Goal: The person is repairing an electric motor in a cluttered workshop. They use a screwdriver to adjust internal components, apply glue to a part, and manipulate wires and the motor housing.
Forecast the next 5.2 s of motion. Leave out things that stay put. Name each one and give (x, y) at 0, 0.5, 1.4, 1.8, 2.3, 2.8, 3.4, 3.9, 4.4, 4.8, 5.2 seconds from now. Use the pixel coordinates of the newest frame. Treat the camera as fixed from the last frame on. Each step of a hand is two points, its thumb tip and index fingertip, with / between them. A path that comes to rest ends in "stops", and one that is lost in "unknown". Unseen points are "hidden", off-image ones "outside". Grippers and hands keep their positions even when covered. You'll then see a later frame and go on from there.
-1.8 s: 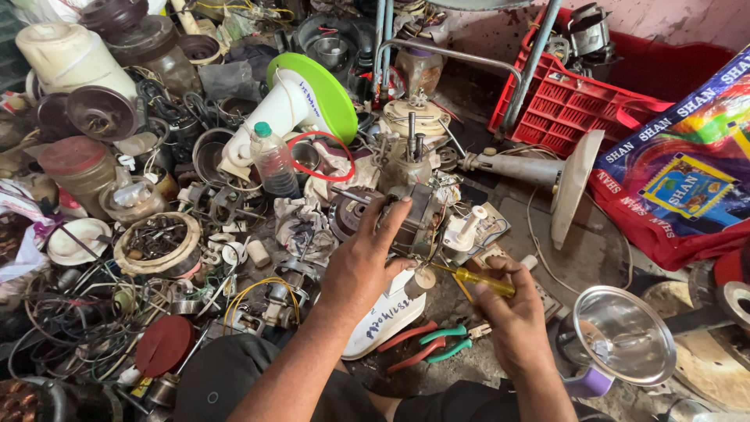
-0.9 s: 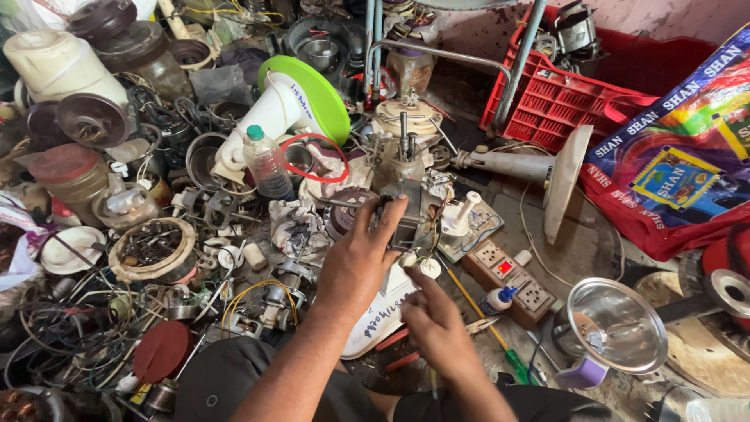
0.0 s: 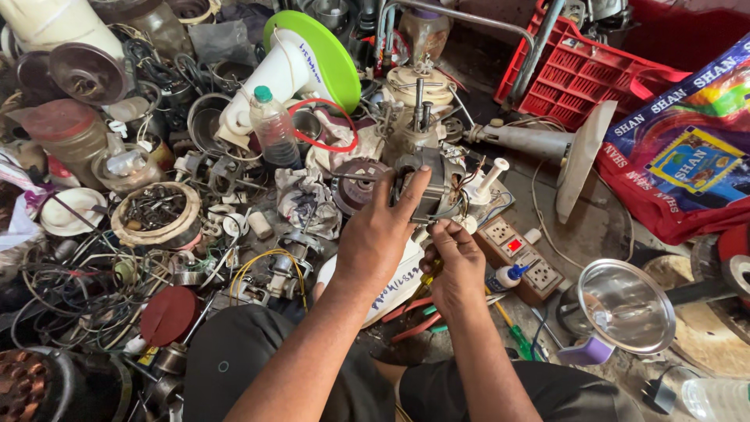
yellow-handled screwdriver: (427, 279) (429, 277) (431, 275) (428, 276) (427, 275) (427, 272) (428, 275) (429, 269) (429, 266) (432, 264) (443, 269)
right hand: (439, 227)/(438, 226) (442, 225)/(440, 227) (441, 225)/(440, 227) (445, 224)/(441, 228) (444, 226)/(440, 227) (443, 227)/(440, 227) (443, 225)/(446, 224) (446, 225)/(458, 235) (444, 226)/(462, 227) (445, 225)/(463, 227) (465, 225)/(474, 234)

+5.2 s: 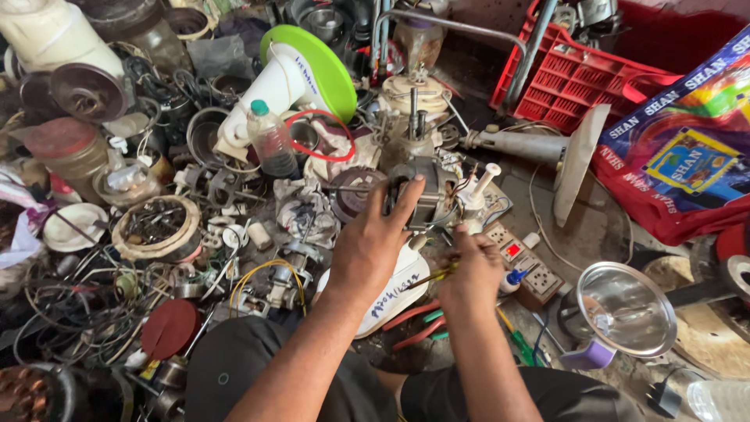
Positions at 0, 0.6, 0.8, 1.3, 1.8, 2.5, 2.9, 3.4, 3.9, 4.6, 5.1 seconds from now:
yellow-handled screwdriver: (442, 273) (463, 336) (470, 356) (461, 354) (421, 336) (430, 324) (431, 327) (442, 327) (453, 328) (451, 323) (559, 211)
white cylindrical capacitor: (471, 225) (445, 245) stops
left hand: (404, 232)/(417, 173) (372, 297)/(379, 287) (366, 266)/(372, 264) (397, 284)/(391, 270) (393, 280)/(390, 276) (378, 261)/(381, 261) (371, 264)/(370, 262) (402, 290)/(404, 277) (411, 290)/(396, 275) (416, 390)/(408, 365) (410, 253)/(403, 153)
right hand: (462, 229)/(472, 237) (421, 316)/(426, 309) (481, 305)/(482, 306) (463, 301)/(461, 301) (413, 284)/(417, 279) (416, 276)/(415, 278) (420, 282)/(419, 275) (413, 275)/(413, 268) (436, 275)/(443, 270) (462, 288)/(463, 280) (533, 206)/(547, 178)

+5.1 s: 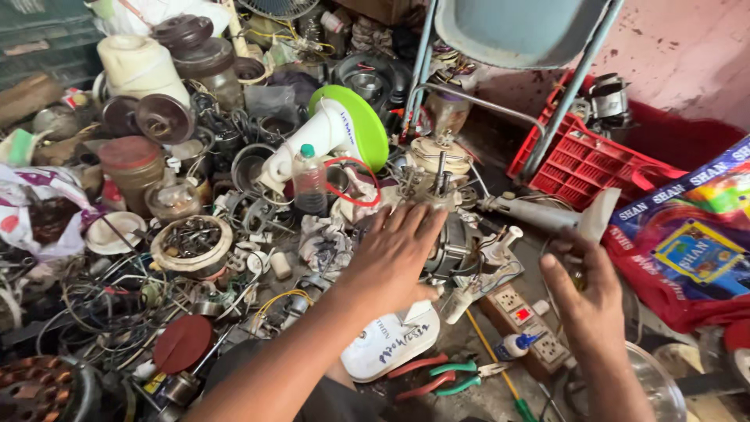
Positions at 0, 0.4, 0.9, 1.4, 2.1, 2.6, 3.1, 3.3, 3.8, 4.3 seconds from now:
yellow-handled screwdriver: (577, 278) (442, 412) (454, 318) (423, 310) (439, 355) (486, 391) (534, 297) (511, 288) (458, 308) (498, 295)
grey fan motor with white gearbox: (451, 244) (453, 239) (450, 240) (451, 240) (450, 240) (456, 247) (463, 256) (468, 260) (442, 260) (420, 247)
left hand: (434, 298)/(440, 205) (455, 259)/(456, 198) (455, 262)/(454, 205) (456, 263)/(456, 210) (445, 271)/(451, 216) unknown
right hand: (553, 270)/(566, 246) (457, 371)/(449, 367) (459, 346)/(461, 316) (422, 326)/(424, 308) (437, 375)/(433, 361) (494, 404)/(485, 390) (533, 313)/(531, 303) (512, 305)/(510, 296) (468, 327)/(464, 313) (499, 308)/(509, 286)

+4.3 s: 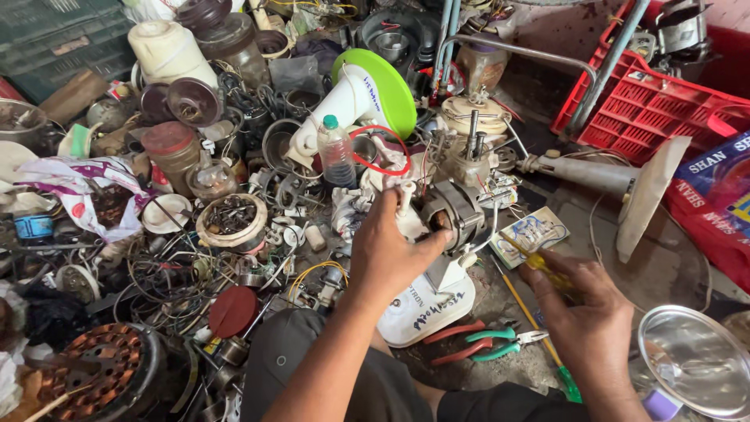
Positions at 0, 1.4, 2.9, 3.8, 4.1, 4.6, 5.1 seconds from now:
yellow-handled screwdriver: (537, 264) (501, 276) (525, 254) (515, 281) (513, 278) (569, 292) hidden
grey fan motor with white gearbox: (449, 216) (456, 216) (464, 208) (466, 222) (467, 221) (465, 218) (476, 224)
left hand: (447, 235)/(406, 191) (458, 240)/(435, 196) (479, 236)/(476, 183) (481, 239)/(481, 190) (479, 239)/(479, 190) (482, 234)/(477, 190) (489, 223)/(465, 192)
right hand: (538, 278)/(548, 254) (508, 288)/(511, 277) (537, 260)/(529, 251) (517, 297)/(522, 275) (513, 294)/(521, 275) (585, 304)/(583, 295) outside

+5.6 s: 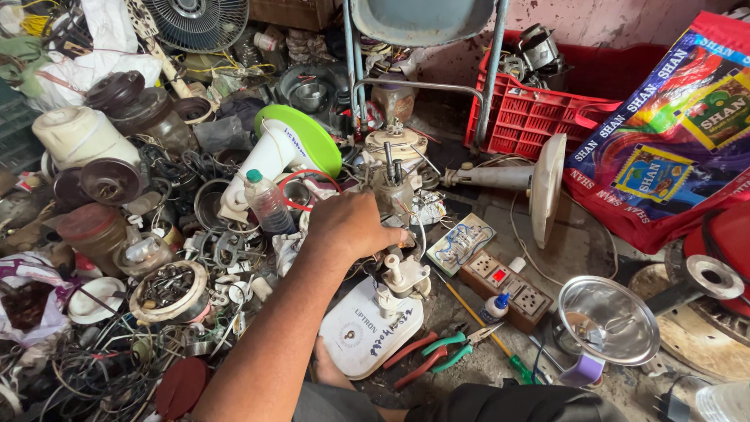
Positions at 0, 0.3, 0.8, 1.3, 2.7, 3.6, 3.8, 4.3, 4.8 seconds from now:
grey fan motor with white gearbox: (384, 244) (382, 246) (386, 242) (393, 245) (407, 278) (416, 280) (424, 294) (495, 415) outside
left hand: (403, 241)/(366, 216) (405, 237)/(372, 217) (369, 180)/(355, 209) (379, 208)/(381, 222) (396, 222)/(390, 221) (396, 225)/(393, 225) (395, 223)/(389, 224) (393, 212)/(381, 206) outside/(451, 403)
right hand: (619, 389)/(666, 347) (548, 362)/(604, 294) (378, 288)/(415, 210) (380, 274)/(406, 217) (419, 325)/(404, 235) (439, 278)/(402, 254) (450, 284)/(417, 268) outside/(491, 380) outside/(452, 400)

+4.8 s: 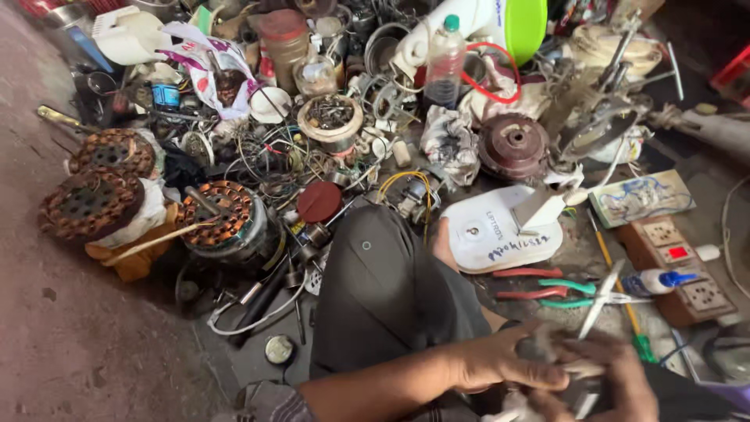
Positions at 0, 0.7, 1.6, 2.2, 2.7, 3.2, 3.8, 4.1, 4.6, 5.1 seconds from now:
grey fan motor with white gearbox: (560, 375) (511, 341) (514, 373) (514, 372) (523, 372) (522, 386) (531, 393) (528, 398) (531, 417) outside
left hand: (558, 378)/(572, 346) (500, 378)/(518, 341) (518, 409)/(535, 353) (517, 408)/(536, 353) (515, 390)/(538, 357) (511, 409)/(532, 366) outside/(549, 374) outside/(549, 380) outside/(550, 392) outside/(549, 408)
right hand: (544, 387)/(578, 344) (355, 244)/(360, 237) (553, 296)/(547, 288) (548, 323)/(552, 319) (540, 333)/(545, 325) (545, 341)/(562, 338) (595, 371)/(573, 346) (592, 371)/(577, 357) (593, 399)/(592, 390) (594, 417)/outside

